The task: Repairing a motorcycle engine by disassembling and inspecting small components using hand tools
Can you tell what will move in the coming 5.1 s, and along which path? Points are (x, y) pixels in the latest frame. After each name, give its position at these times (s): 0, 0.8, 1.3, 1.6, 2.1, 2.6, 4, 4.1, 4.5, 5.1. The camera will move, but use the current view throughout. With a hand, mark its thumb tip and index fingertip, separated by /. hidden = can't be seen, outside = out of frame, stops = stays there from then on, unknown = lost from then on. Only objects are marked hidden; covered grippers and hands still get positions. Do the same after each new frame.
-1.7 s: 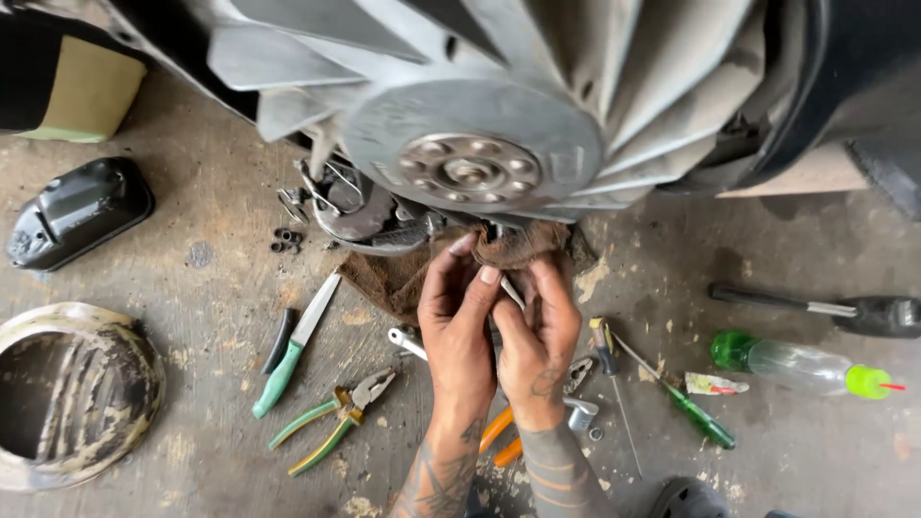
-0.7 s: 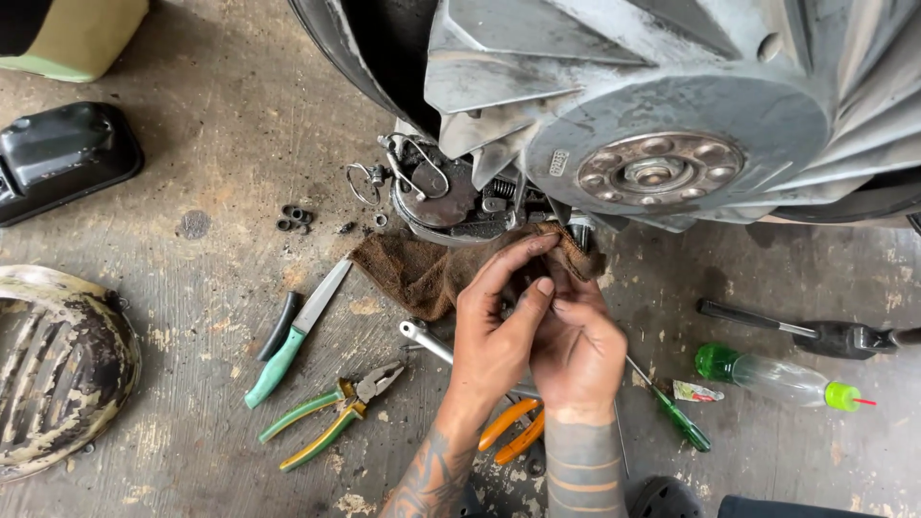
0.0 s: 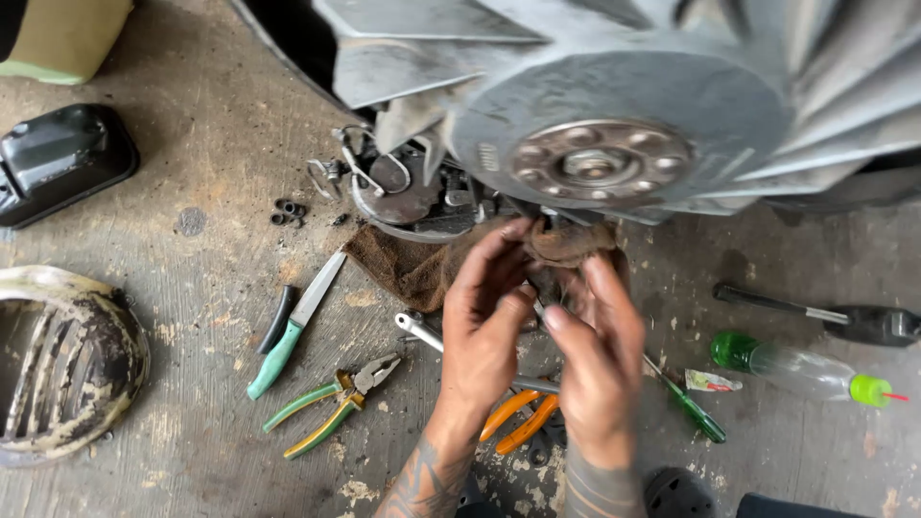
brown rag: (439, 266) (450, 269) (462, 272) (455, 264) (452, 274) (453, 273) (466, 251) (452, 260) (511, 247) (549, 265)
left hand: (531, 292)/(526, 230) (519, 304)/(528, 239) (519, 305)/(518, 237) (528, 311)/(535, 243) (523, 289)/(538, 228) (549, 267)/(532, 231) (568, 267)/(553, 214) (559, 270)/(545, 218) (556, 243)/(530, 207) (511, 261)/(502, 259)
right hand: (549, 323)/(566, 242) (547, 299)/(538, 254) (556, 315)/(563, 266) (547, 319)/(569, 266) (564, 307)/(536, 243) (529, 312)/(549, 241) (546, 299)/(546, 279) (558, 286)/(555, 244) (619, 306)/(575, 229) (662, 341)/(605, 297)

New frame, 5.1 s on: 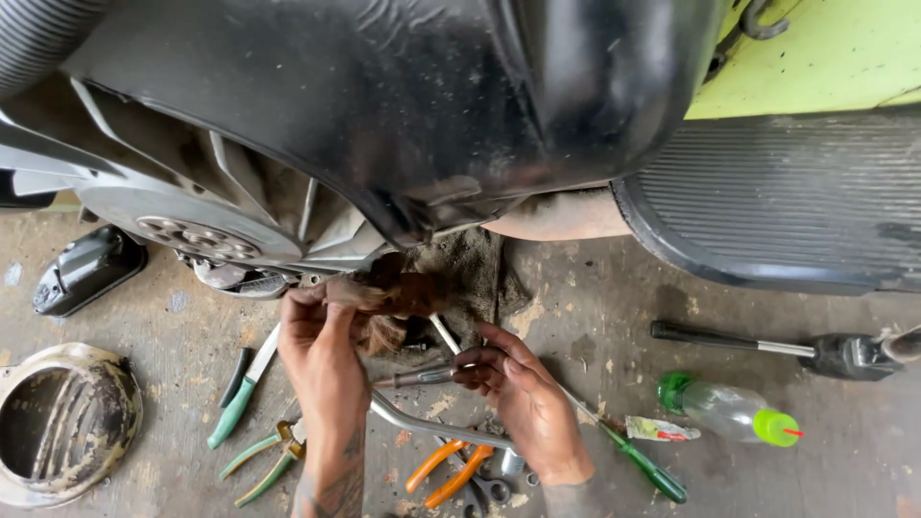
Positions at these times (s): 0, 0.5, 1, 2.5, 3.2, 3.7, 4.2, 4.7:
left hand: (342, 295)/(338, 294) (359, 302)/(340, 281) (336, 290)/(332, 267) (330, 292)/(303, 237) (314, 295)/(321, 287) (335, 296)/(319, 236) (341, 307)/(326, 277) (350, 299)/(352, 292)
right hand: (507, 367)/(474, 328) (502, 370)/(481, 338) (505, 360)/(480, 333) (496, 371)/(478, 338) (506, 378)/(490, 341) (508, 387)/(493, 344) (507, 384)/(491, 345) (521, 373)/(506, 333)

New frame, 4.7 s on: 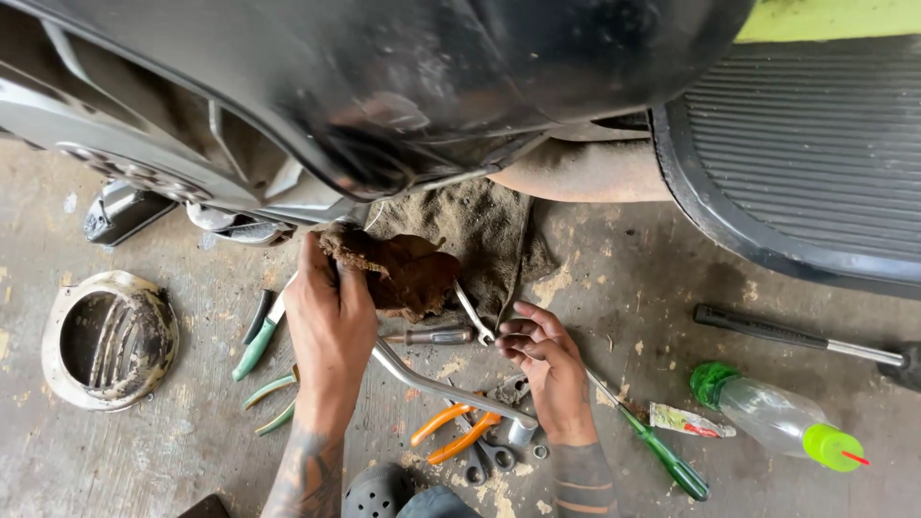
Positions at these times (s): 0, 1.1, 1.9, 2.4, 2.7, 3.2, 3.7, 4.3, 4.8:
brown rag: (396, 270) (266, 344) (229, 342) (292, 346) (280, 336) (334, 340) (268, 337) (236, 336) (263, 331)
left hand: (347, 266)/(350, 258) (209, 401)/(213, 389) (307, 357)/(320, 361) (345, 310)/(370, 299) (306, 308)/(340, 296) (404, 340)/(411, 305) (313, 301)/(347, 302) (306, 311)/(332, 289) (341, 337)/(366, 309)
right hand: (530, 348)/(516, 306) (491, 306)/(484, 268) (439, 352)/(447, 339) (432, 320)/(436, 281) (445, 306)/(433, 282) (509, 309)/(506, 291) (411, 314)/(404, 286) (389, 302)/(398, 279) (442, 340)/(442, 318)

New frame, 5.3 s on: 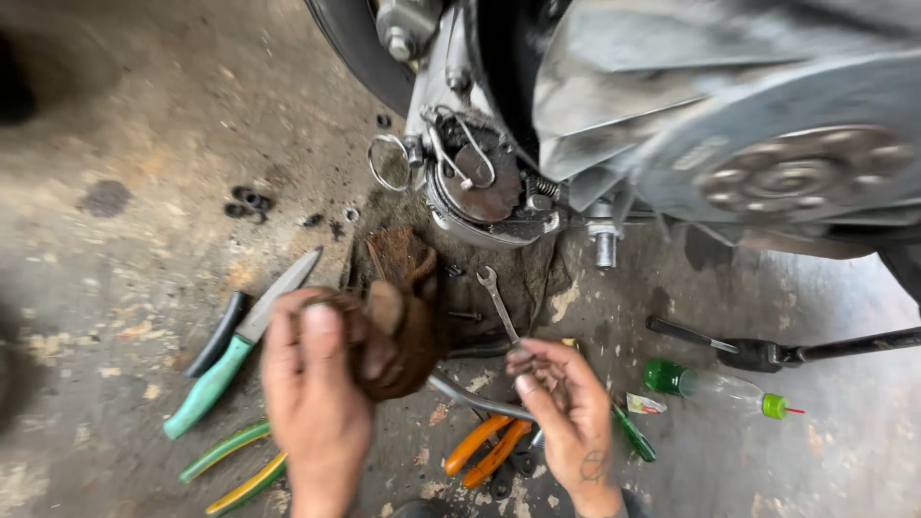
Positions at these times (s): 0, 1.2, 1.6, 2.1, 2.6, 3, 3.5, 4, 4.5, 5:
brown rag: (396, 324) (76, 385) (118, 362) stops
silver kick-start lever: (472, 399) (472, 399) (472, 399) (405, 391) (444, 412) stops
shiny metal ring: hidden (386, 237) (386, 237) (386, 237) (406, 246) (413, 256) (491, 375) (610, 386) (633, 393) (641, 390)
left hand: (321, 313)/(345, 307) (266, 387)/(244, 376) (277, 393)/(263, 370) outside outside outside/(316, 485) (517, 425)/(505, 356) (666, 438)/(663, 380) (721, 452)/(713, 391) (715, 432)/(688, 394)
right hand: (520, 384)/(522, 341) outside/(725, 484) (526, 402)/(517, 388) (418, 394)/(420, 383) (418, 267)/(416, 236) (411, 270)/(413, 250) (523, 411)/(518, 366) (658, 406)/(626, 367) (674, 408)/(637, 349) (669, 422)/(687, 385)

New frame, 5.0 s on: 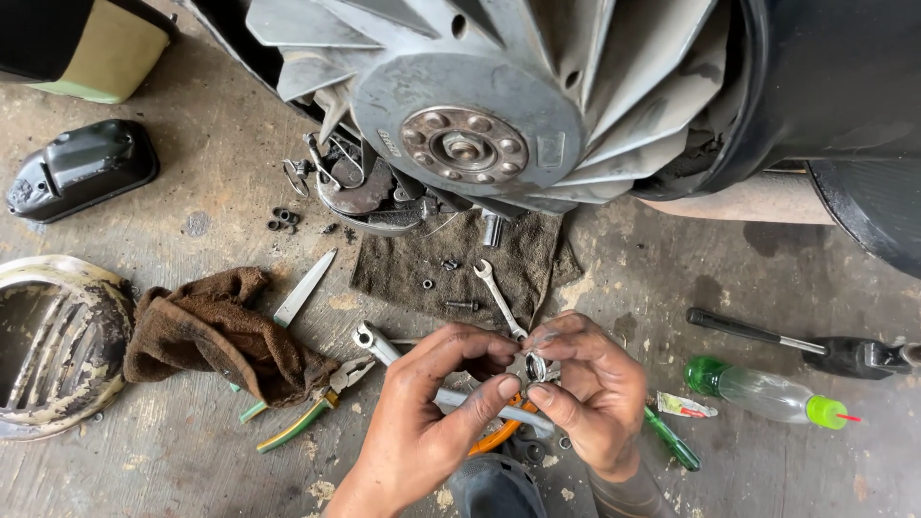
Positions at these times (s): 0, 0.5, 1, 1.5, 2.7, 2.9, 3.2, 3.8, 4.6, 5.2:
brown rag: (220, 334) (220, 334) (220, 334) (220, 334) (220, 334) (220, 334) (220, 334) (220, 334) (238, 345) (212, 364)
shiny metal ring: (534, 368) (531, 375) (524, 377) (524, 372) (518, 370) (506, 361) (459, 331) (407, 327) (415, 356) (364, 377)
dark seal ring: hidden hidden hidden hidden (558, 359) (564, 329) (514, 286) (458, 285) stops
left hand: (513, 387)/(511, 358) (521, 391)/(524, 369) (520, 396)/(527, 374) (514, 391)/(522, 369) (506, 377)/(524, 376) (494, 370)/(511, 367) (454, 346)/(463, 346) (397, 334)/(403, 333) (271, 397)/(253, 403) (134, 417)/(137, 401)
right hand: (535, 394)/(542, 358) (528, 389)/(539, 365) (521, 397)/(536, 373) (517, 388)/(540, 373) (562, 375)/(560, 361) (567, 349)/(565, 333) (509, 298)/(510, 283) (413, 345)/(409, 327) (420, 360)/(421, 355) (361, 385)/(366, 376)

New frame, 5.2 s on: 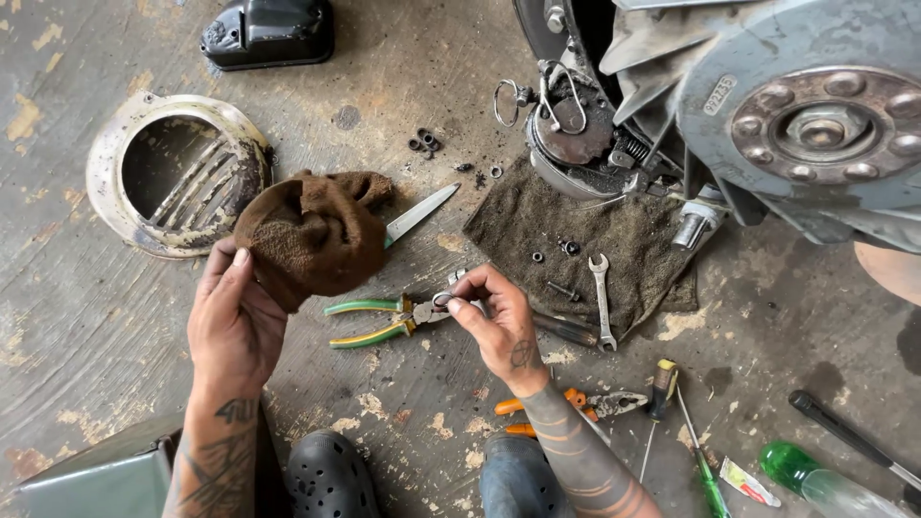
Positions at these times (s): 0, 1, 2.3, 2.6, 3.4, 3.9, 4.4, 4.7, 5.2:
brown rag: (314, 235) (390, 239) (402, 242) (405, 238) (404, 239) (400, 240) (337, 243) (343, 242) (349, 237)
shiny metal ring: (443, 299) (435, 289) (462, 311) (461, 312) (476, 309) (510, 289) (618, 272) (594, 256) (594, 242)
left hand: (244, 257)/(250, 243) (423, 310)/(425, 286) (456, 330)/(451, 324) (449, 322)/(446, 319) (456, 322)/(453, 331) (358, 267)/(360, 259) (222, 232)/(236, 237) (237, 232)/(252, 241) (263, 238)/(255, 234)
right hand: (450, 305)/(455, 299) (443, 304)/(447, 291) (476, 308)/(476, 302) (468, 324)/(473, 315) (491, 302)/(479, 301) (523, 301)/(527, 296) (607, 284)/(619, 260) (591, 268)/(596, 263) (590, 245)/(594, 241)

